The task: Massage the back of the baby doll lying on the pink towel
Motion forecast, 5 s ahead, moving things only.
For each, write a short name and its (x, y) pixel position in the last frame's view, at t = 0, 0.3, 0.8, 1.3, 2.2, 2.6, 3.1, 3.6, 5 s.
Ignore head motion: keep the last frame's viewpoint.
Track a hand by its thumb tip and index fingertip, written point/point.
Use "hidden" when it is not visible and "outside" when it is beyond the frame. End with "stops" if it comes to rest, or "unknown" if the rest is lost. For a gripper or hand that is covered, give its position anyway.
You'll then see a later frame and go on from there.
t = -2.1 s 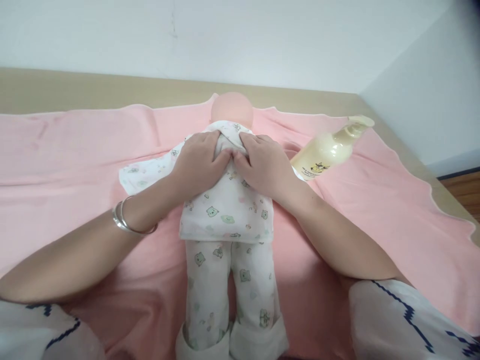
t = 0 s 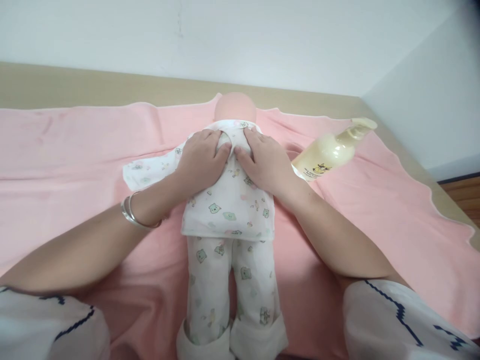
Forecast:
left hand: (226, 142)/(226, 146) (226, 142)/(226, 136) (232, 154)/(228, 139) (227, 143)/(225, 146) (228, 143)/(224, 142) (233, 153)/(230, 147) unknown
right hand: (237, 146)/(242, 131) (238, 146)/(243, 147) (240, 145)/(245, 146) (235, 152)/(231, 142) (236, 154)/(237, 148) (238, 142)/(241, 140) (234, 163)/(233, 144) (241, 143)/(241, 135) (240, 145)/(239, 143)

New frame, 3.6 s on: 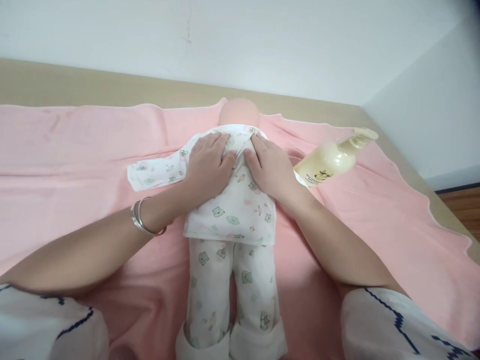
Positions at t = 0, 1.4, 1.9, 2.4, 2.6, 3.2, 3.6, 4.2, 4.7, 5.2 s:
left hand: (231, 149)/(230, 138) (239, 159)/(235, 143) (233, 149)/(229, 151) (237, 159)/(237, 147) (238, 159)/(239, 147) (232, 149)/(232, 143) (237, 159)/(239, 147) (230, 151)/(231, 152) (230, 151)/(233, 156) (229, 148)/(230, 139)
right hand: (245, 147)/(245, 140) (245, 149)/(243, 147) (242, 158)/(239, 144) (244, 149)/(243, 139) (243, 153)/(243, 143) (241, 152)/(243, 135) (242, 152)/(241, 144) (239, 161)/(238, 145) (236, 165)/(240, 142) (239, 152)/(242, 134)

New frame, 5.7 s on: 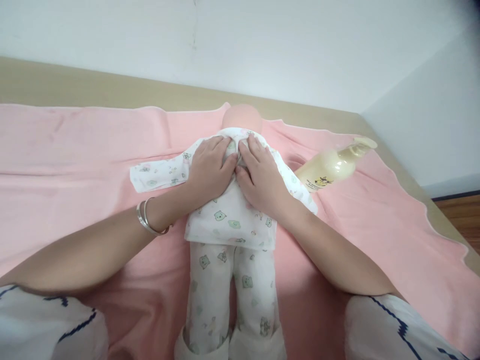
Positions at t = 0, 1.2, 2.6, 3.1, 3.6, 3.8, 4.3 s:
left hand: (233, 153)/(233, 144) (231, 153)/(234, 143) (352, 90)/(348, 134) (287, 77)/(304, 103) unknown
right hand: (240, 168)/(237, 144) (255, 162)/(252, 121) (356, 91)/(350, 88) (334, 127)/(326, 115) unknown

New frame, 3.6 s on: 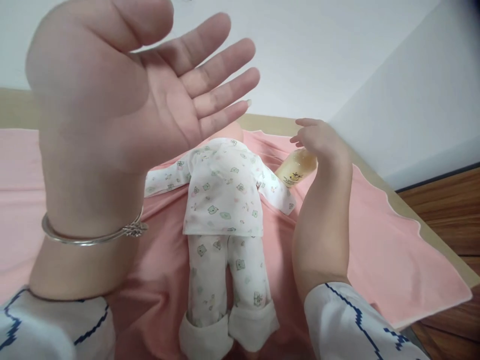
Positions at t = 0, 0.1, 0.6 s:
left hand: outside/(183, 43) outside/(189, 44) (91, 121)/(227, 80)

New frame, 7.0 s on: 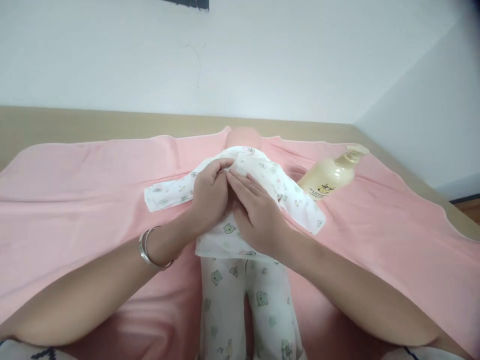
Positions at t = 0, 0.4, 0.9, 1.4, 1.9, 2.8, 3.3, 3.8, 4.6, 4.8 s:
right hand: (238, 198)/(222, 173) (240, 181)/(247, 158) (240, 181)/(241, 159) (231, 202)/(231, 175) (238, 192)/(245, 166) (246, 178)/(243, 157) (246, 187)/(252, 164) (247, 173)/(252, 156) (244, 180)/(244, 159) (244, 179)/(245, 158)

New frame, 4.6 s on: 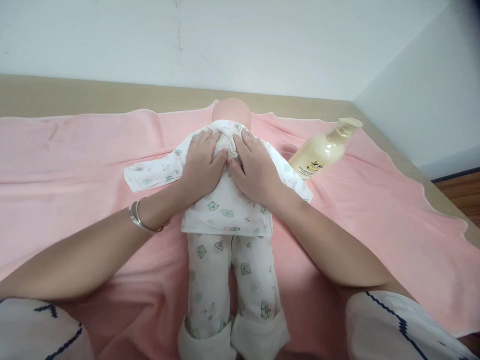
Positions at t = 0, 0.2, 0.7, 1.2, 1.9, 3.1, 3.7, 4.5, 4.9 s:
left hand: (225, 148)/(223, 134) (225, 148)/(223, 134) (229, 159)/(226, 142) (227, 150)/(226, 153) (225, 153)/(231, 161) (222, 147)/(225, 138) (222, 150)/(227, 155) unknown
right hand: (230, 159)/(232, 136) (230, 158)/(232, 136) (243, 143)/(245, 134) (236, 153)/(239, 139) (237, 152)/(242, 131) (234, 153)/(232, 131) (235, 153)/(233, 132) (232, 161)/(234, 143) (234, 152)/(239, 134)

